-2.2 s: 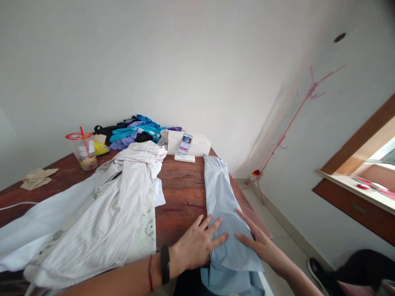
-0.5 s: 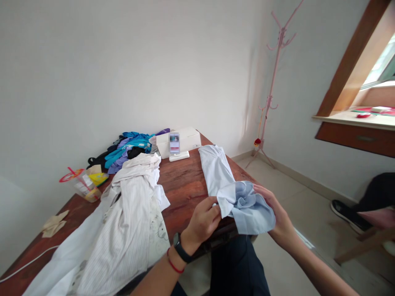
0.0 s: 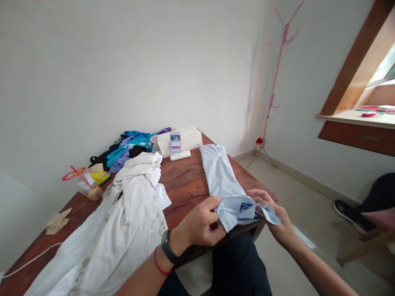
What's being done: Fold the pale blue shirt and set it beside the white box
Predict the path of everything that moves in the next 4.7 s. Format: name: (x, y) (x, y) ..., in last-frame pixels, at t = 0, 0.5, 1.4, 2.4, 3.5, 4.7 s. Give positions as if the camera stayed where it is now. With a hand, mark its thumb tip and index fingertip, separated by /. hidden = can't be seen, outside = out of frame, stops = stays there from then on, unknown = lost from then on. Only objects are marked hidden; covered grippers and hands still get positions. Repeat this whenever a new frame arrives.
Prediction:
pale blue shirt: (227, 189) (226, 187) (221, 184) (217, 185) (217, 188) (217, 189)
left hand: (226, 226)/(224, 230) (226, 215)/(222, 219) (215, 196)/(216, 188) (215, 201)/(215, 209) (211, 220)/(220, 201) (207, 203)/(212, 194)
right hand: (254, 209)/(252, 214) (242, 207)/(245, 199) (243, 216)/(232, 199) (236, 199)/(235, 200) (239, 219)/(229, 200) (233, 208)/(229, 192)

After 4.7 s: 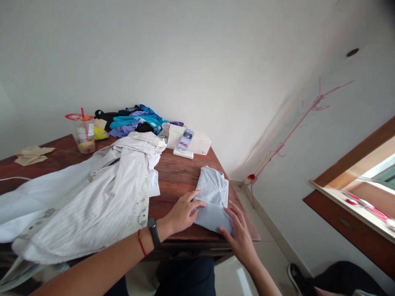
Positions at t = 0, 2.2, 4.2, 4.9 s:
pale blue shirt: (212, 201) (213, 197) (218, 210) (206, 189)
left hand: (197, 210)/(206, 204) (207, 197)/(202, 191) (208, 195)/(206, 184) (183, 182)/(186, 168)
right hand: (220, 227)/(222, 209) (225, 195)/(223, 194) unknown

